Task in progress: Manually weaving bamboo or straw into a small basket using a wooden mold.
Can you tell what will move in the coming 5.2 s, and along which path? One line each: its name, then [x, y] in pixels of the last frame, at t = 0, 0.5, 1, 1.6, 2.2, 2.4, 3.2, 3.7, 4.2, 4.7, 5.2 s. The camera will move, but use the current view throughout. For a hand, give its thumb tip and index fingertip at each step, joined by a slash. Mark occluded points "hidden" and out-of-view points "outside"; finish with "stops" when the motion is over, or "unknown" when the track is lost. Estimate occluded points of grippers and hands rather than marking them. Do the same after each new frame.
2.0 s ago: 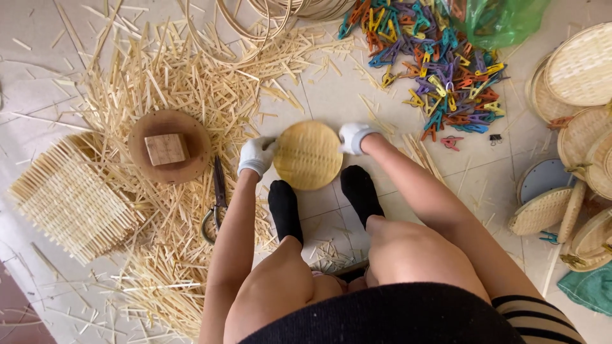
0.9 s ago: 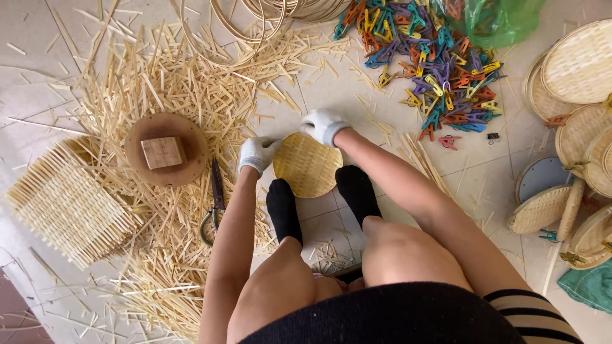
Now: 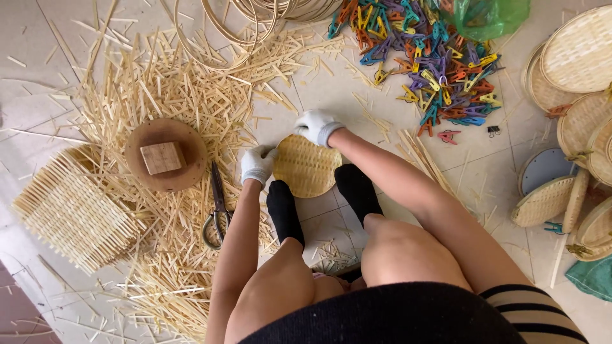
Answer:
round woven bamboo tray: [306, 164] [307, 162] [313, 145] [315, 145] [315, 159] [319, 160] [321, 162] [321, 163] [318, 161] stops
long thin bamboo strip: hidden hidden [459, 174] [440, 131] [351, 87] [389, 80] [383, 80] [329, 128] [329, 127] [330, 130] [324, 124]
yellow plastic clothespin: [382, 75] [382, 75] [382, 75] [382, 75] [382, 75] [382, 75] [382, 75] [382, 75] [382, 75] [386, 68] [309, 127]
left hand: [276, 151]/[273, 147] [278, 148]/[275, 145] [283, 145]/[279, 142] [285, 140]/[281, 138] [287, 149]/[284, 146] [288, 150]/[284, 147] [294, 144]/[291, 141] [294, 144]/[290, 146] [296, 138]/[292, 137] stops
right hand: [297, 130]/[300, 128] [302, 128]/[303, 126] [448, 150]/[453, 146] [419, 117]/[421, 108] [305, 119]/[301, 118] [322, 121]/[323, 120] [313, 126]/[315, 124] [321, 132]/[319, 129] [323, 124]/[326, 118] [377, 74]/[388, 70] [308, 130]/[305, 120]

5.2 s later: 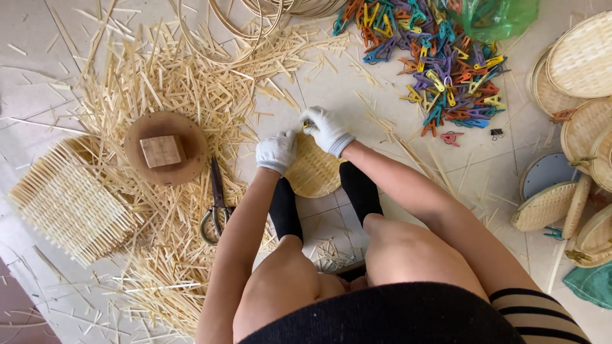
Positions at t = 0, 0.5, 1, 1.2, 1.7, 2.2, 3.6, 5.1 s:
round woven bamboo tray: [313, 164] [314, 150] [324, 147] [322, 145] [313, 157] stops
long thin bamboo strip: [322, 123] [316, 115] [300, 122] [315, 113] [304, 127] [305, 127] [313, 122] [312, 124]
yellow plastic clothespin: [307, 125] [286, 127] [294, 169] [294, 172] [300, 191] [299, 193] [334, 183] hidden
left hand: [294, 139]/[289, 137] [286, 141]/[280, 146] [294, 144]/[289, 146] [292, 147]/[287, 151] [287, 154]/[280, 147] [288, 142]/[288, 134] [294, 129]/[300, 121] [294, 134]/[299, 124]
right hand: [306, 129]/[303, 118] [328, 122]/[325, 113] [303, 121]/[304, 116] [338, 109]/[340, 106] [320, 130]/[314, 123] [322, 130]/[318, 125] [321, 126]/[325, 122] [319, 126]/[322, 122]

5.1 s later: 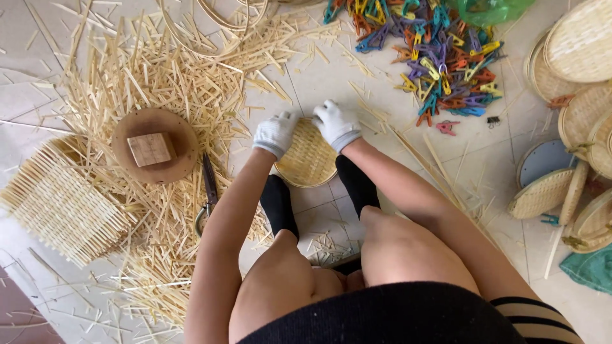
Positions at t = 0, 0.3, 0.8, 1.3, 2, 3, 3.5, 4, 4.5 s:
round woven bamboo tray: [306, 153] [308, 165] [310, 166] [309, 167] [309, 165] [310, 168] [303, 142] [306, 139] [308, 156]
long thin bamboo strip: [305, 118] [295, 136] [295, 136] [294, 136] [295, 134] [296, 139] [299, 107] [307, 100] [297, 121]
yellow plastic clothespin: hidden hidden hidden hidden hidden [301, 137] [326, 113] [351, 143] [352, 171]
left hand: [287, 129]/[292, 120] [283, 147]/[279, 148] [285, 149]/[283, 149] [288, 139]/[281, 149] [279, 147]/[280, 147] [288, 142]/[283, 144] [267, 125]/[266, 114] [269, 141]/[270, 130] [276, 144]/[277, 134]
right hand: [312, 121]/[315, 116] [303, 134]/[306, 129] [308, 134]/[307, 132] [308, 134]/[307, 134] [308, 133]/[308, 135] [305, 137]/[304, 131] [324, 116]/[323, 107] [354, 99]/[344, 94] [308, 117]/[308, 112]

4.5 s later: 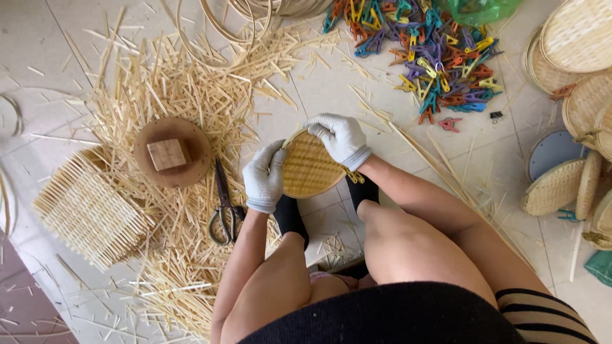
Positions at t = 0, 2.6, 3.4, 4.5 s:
square woven bamboo mat: [93, 212] [88, 177] [268, 129] [289, 148]
round wooden mold with block handle: [172, 153] [172, 153] [172, 153] [298, 156]
left hand: [281, 153]/[281, 144] [117, 200]/[101, 206] [217, 150]/[201, 136] [309, 165]/[280, 135]
right hand: [310, 127]/[309, 122] [466, 30]/[462, 28] [314, 131]/[305, 127] [330, 144]/[332, 141]

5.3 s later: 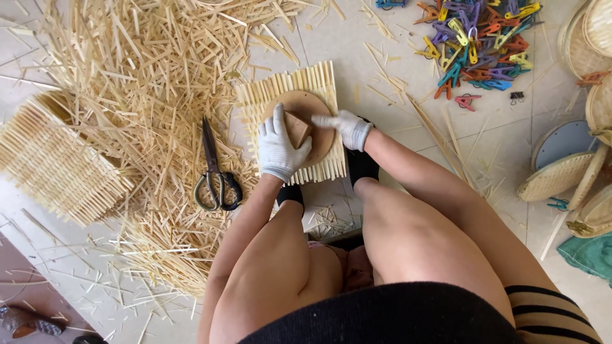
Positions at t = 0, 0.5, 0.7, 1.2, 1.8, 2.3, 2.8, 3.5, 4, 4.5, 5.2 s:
square woven bamboo mat: [290, 124] [291, 125] [292, 126] [292, 126] [294, 126] [292, 123] [280, 118] [295, 111] [293, 102] [304, 114] [300, 110]
short flat bamboo strip: [248, 134] [245, 133] [246, 133] [240, 139] [202, 140] [137, 291] hidden hidden hidden hidden hidden
left hand: [306, 141]/[275, 104] [260, 179]/[259, 181] [258, 182]/[256, 187] [256, 184]/[256, 188] [174, 176]/[179, 177] [159, 282]/[153, 288] [166, 182]/[151, 174] [281, 153]/[288, 119] [283, 156]/[289, 118] [284, 116]/[268, 79] [283, 109]/[266, 75]
right hand: [321, 113]/[313, 115] [322, 125]/[315, 121] [323, 126]/[315, 118] [321, 125]/[314, 119] [320, 127]/[314, 120] [322, 125]/[313, 118] [309, 124]/[286, 123] [334, 144]/[311, 115] [329, 145]/[311, 105] [322, 121]/[313, 61] [323, 118]/[306, 66]

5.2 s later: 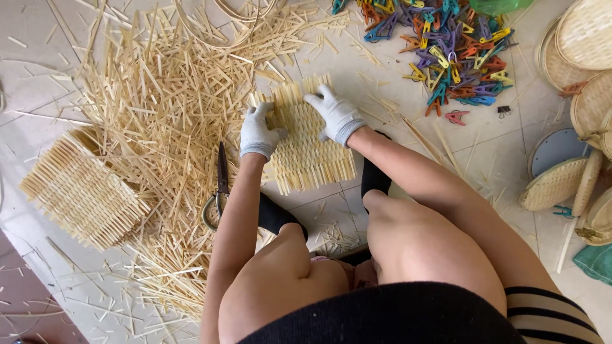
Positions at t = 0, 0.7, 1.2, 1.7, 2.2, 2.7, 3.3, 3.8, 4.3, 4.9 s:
square woven bamboo mat: [303, 134] [298, 124] [300, 120] [304, 127] [308, 126] [306, 134] [310, 137] [305, 135] [310, 138] [308, 126]
thin bamboo hoop: [217, 9] [217, 9] [217, 9] [217, 9] [217, 9] [217, 9] [217, 9] [217, 9] outside [309, 126]
left hand: [288, 134]/[272, 106] [323, 174]/[309, 131] [321, 166]/[312, 133] [323, 165]/[313, 133] [314, 163]/[313, 133] [291, 144]/[266, 136] [286, 148]/[280, 129] [284, 142]/[265, 139] [262, 68]/[257, 43] [254, 137]/[238, 115]
right hand: [325, 140]/[307, 96] [323, 177]/[321, 119] [317, 167]/[321, 115] [279, 118]/[282, 96] [312, 124]/[316, 103] [327, 128]/[347, 113] [330, 128]/[326, 119] [334, 133]/[313, 129] [330, 137]/[322, 129] [335, 116]/[325, 108]

